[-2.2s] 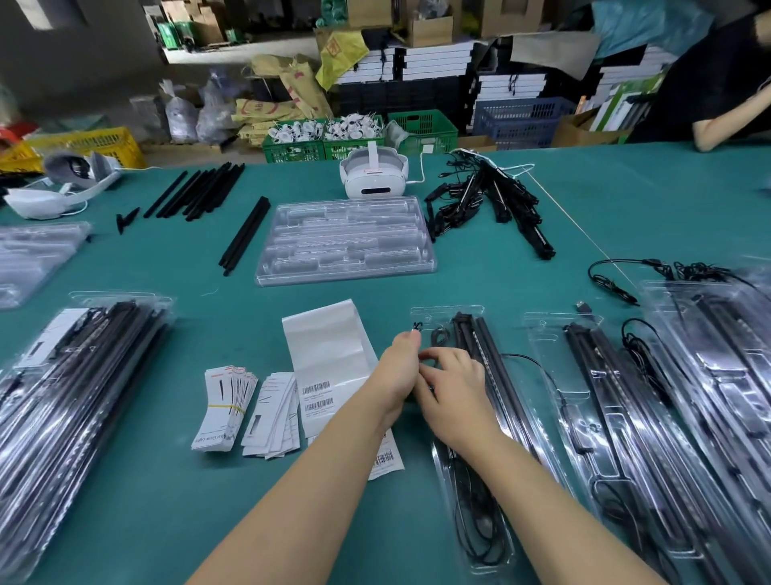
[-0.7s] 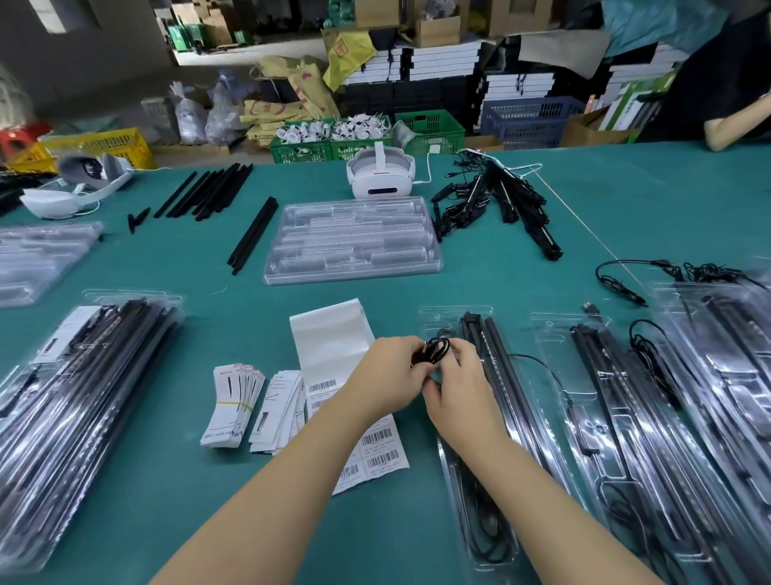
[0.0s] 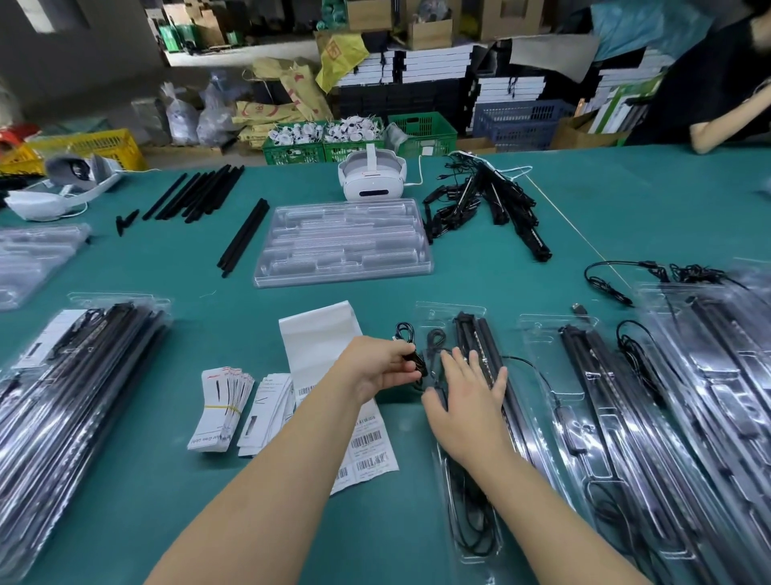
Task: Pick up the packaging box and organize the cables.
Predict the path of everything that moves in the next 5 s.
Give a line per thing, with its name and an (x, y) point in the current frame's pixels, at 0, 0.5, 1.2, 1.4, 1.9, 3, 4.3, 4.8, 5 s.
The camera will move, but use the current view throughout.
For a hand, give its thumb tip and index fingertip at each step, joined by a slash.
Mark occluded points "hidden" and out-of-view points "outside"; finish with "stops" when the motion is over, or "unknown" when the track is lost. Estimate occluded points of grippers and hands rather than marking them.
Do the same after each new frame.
clear blister pack with black light bars: (484, 432) (484, 432) (484, 432) (484, 432) (484, 432) (484, 432) (485, 430) (494, 432) (510, 435)
black coiled USB cable: (412, 350) (414, 350) (417, 353) (420, 353) (424, 355) (422, 358) (424, 355) (441, 336) (456, 332)
left hand: (415, 352)/(412, 357) (417, 351)/(412, 352) (422, 348)/(409, 338) (418, 350)/(415, 333) (417, 349)/(410, 344) (413, 351)/(416, 347) (401, 367)/(414, 358) (435, 344)/(436, 321) (437, 329)/(447, 316)
right hand: (431, 382)/(446, 343) (434, 383)/(448, 344) (434, 383)/(446, 344) (433, 383)/(445, 345) (434, 383)/(444, 345) (433, 383)/(444, 346) (436, 382)/(444, 344) (460, 365)/(463, 329) (484, 358)/(478, 321)

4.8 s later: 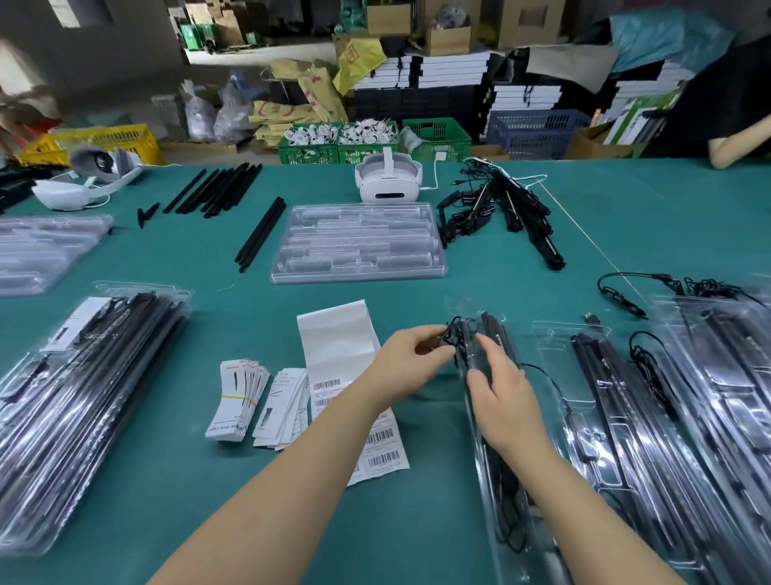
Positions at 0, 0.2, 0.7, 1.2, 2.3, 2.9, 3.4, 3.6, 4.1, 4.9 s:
clear blister pack with black light bars: (505, 434) (521, 438) (521, 438) (517, 440) (499, 433) stops
black coiled USB cable: (455, 338) (471, 335) (466, 338) (445, 343) (442, 377) stops
left hand: (450, 346)/(450, 324) (452, 331)/(462, 319) (440, 324)/(454, 317) (418, 362)/(443, 352) (438, 361)/(447, 355) (446, 369)/(440, 349) (447, 371)/(436, 350) (447, 371)/(440, 356) (444, 369)/(445, 358) (282, 385)/(276, 390)
right hand: (474, 367)/(477, 332) (497, 361)/(493, 325) (497, 361)/(494, 326) (490, 362)/(488, 327) (450, 387)/(460, 351) (453, 386)/(461, 350) (454, 385)/(462, 351) (455, 386)/(463, 351) (452, 387)/(460, 351) (440, 396)/(453, 354)

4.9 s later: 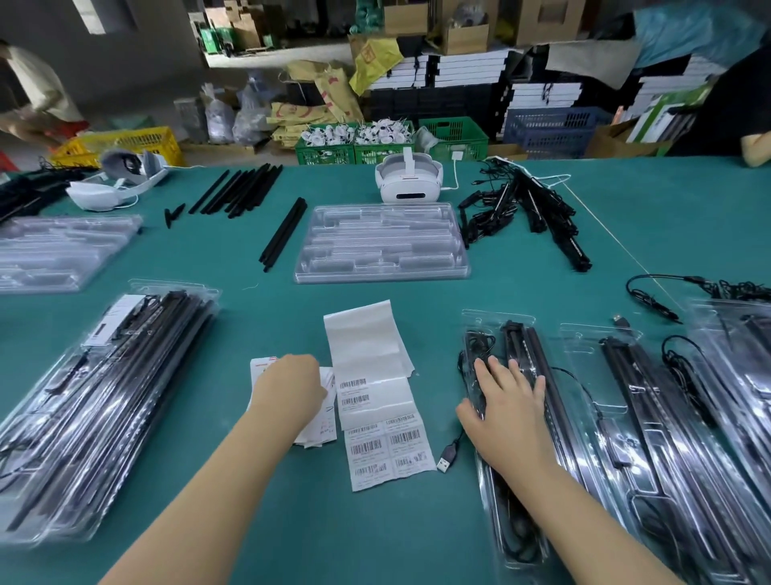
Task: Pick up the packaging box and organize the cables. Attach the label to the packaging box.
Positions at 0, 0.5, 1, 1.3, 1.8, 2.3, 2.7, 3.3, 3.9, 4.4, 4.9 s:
white product label card: (311, 408) (311, 406) (311, 407) (312, 405) (312, 395) (313, 359) (441, 370) (454, 364) (452, 360) (456, 359) (461, 355)
left hand: (309, 384)/(304, 388) (311, 387)/(297, 393) (306, 383)/(300, 382) (308, 380)/(295, 367) (313, 382)/(301, 369) (317, 343)/(307, 357) (429, 359)/(433, 366) (443, 361)/(450, 359) (440, 355)/(447, 358) (445, 355)/(453, 355) (453, 346)/(461, 350)
right hand: (467, 398)/(479, 355) (470, 390)/(475, 352) (472, 395)/(476, 354) (472, 394)/(476, 354) (471, 395)/(477, 354) (473, 393)/(477, 353) (476, 391)/(479, 352) stops

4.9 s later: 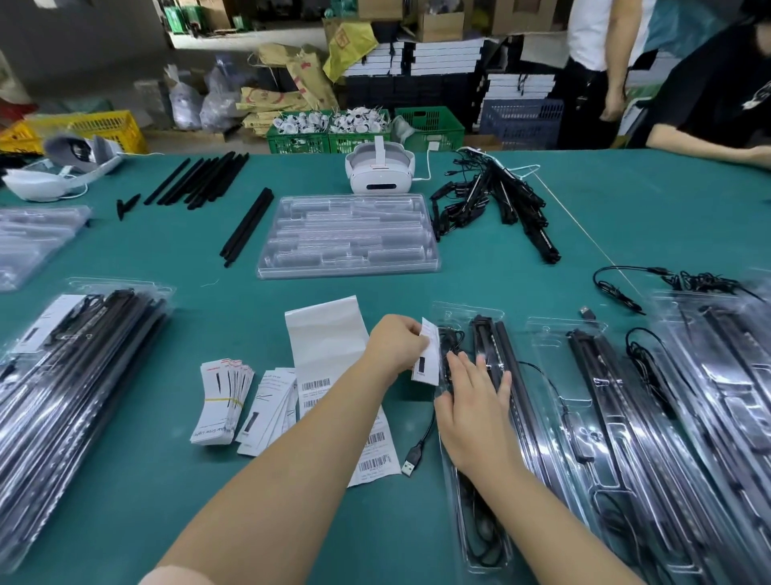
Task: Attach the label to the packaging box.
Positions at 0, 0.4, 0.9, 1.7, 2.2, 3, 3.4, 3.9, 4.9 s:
clear blister pack with black light bars: (494, 432) (494, 432) (494, 432) (494, 432) (494, 432) (497, 432) (438, 371) (452, 355) (473, 351)
white product label card: (426, 352) (436, 345) (449, 347) (451, 349) (451, 349) (451, 342) (379, 301) (384, 385) (412, 400)
left hand: (420, 343)/(428, 347) (425, 344)/(432, 338) (441, 330)/(444, 332) (430, 337)/(428, 335) (438, 337)/(426, 335) (442, 347)/(430, 345) (367, 302)/(365, 299) (388, 403)/(378, 394) (357, 406)/(364, 425)
right hand: (448, 387)/(454, 347) (451, 388)/(454, 347) (449, 389)/(456, 350) (439, 396)/(450, 357) (427, 398)/(448, 358) (428, 388)/(450, 345) (505, 350)/(511, 333) (412, 379)/(403, 389) (433, 392)/(433, 386)

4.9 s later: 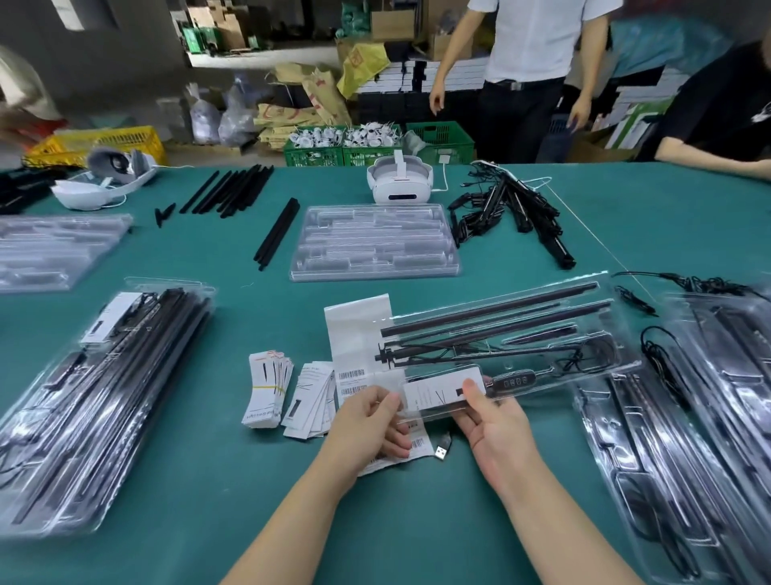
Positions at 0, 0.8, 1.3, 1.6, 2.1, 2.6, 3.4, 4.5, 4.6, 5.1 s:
clear blister pack with black light bars: (500, 345) (502, 352) (501, 352) (503, 355) (502, 349) (472, 348) (500, 403) (510, 416) stops
white product label card: (443, 390) (448, 390) (449, 388) (448, 387) (456, 383) (441, 396) (478, 438) hidden hidden (502, 451)
white barcode sticker sheet: (369, 380) (369, 380) (369, 380) (369, 380) (369, 380) (369, 380) (368, 384) (380, 391) stops
left hand: (393, 394)/(399, 412) (393, 385)/(398, 411) (392, 381)/(397, 405) (365, 353)/(354, 340) (419, 416)/(436, 367) (449, 395)/(449, 407) (362, 395)/(332, 369) (372, 399)/(368, 372) (371, 390)/(365, 364) (366, 388)/(363, 366)
right hand: (463, 382)/(462, 378) (466, 382)/(465, 384) (465, 382)/(469, 386) (464, 382)/(470, 384) (464, 367)/(467, 375) (487, 353)/(499, 347) (509, 394)/(525, 369) (404, 392)/(407, 376) (394, 382)/(415, 358) (376, 369)/(381, 375)

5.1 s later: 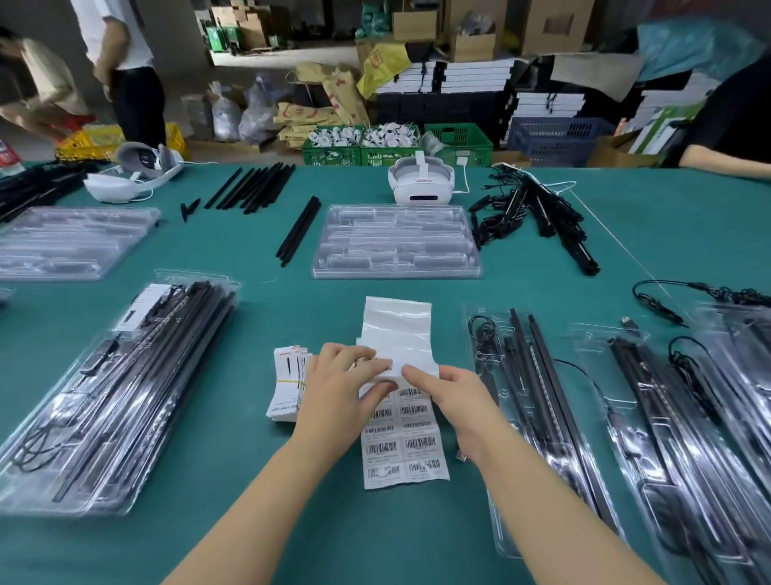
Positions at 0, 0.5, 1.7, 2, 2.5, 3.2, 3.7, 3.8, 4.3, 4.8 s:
clear blister pack with black light bars: (534, 420) (534, 420) (534, 420) (534, 420) (534, 420) (534, 420) (534, 420) (534, 420) (548, 425) outside
white product label card: (518, 440) (518, 440) (518, 440) (518, 440) (518, 440) (518, 440) (518, 440) (518, 440) (566, 472) (536, 417)
small barcode sticker: hidden (387, 381) (485, 325) (498, 331) (490, 334) (489, 335) (489, 340) (489, 341) hidden hidden
left hand: (389, 386)/(387, 364) (390, 383)/(386, 381) (480, 333)/(471, 325) (487, 332)/(484, 337) (487, 338)/(473, 342) (499, 345)/(461, 321) (495, 316)/(464, 330) (498, 326)/(465, 333) (510, 315)/(491, 320) (742, 247)/(760, 183)
right hand: (401, 368)/(405, 374) (397, 377)/(398, 385) (494, 379)/(515, 355) (495, 379)/(511, 354) (496, 378)/(512, 354) (494, 380)/(511, 355) (496, 378)/(511, 353) (495, 378)/(511, 354) (539, 357)/(539, 342) (709, 273)/(611, 299)

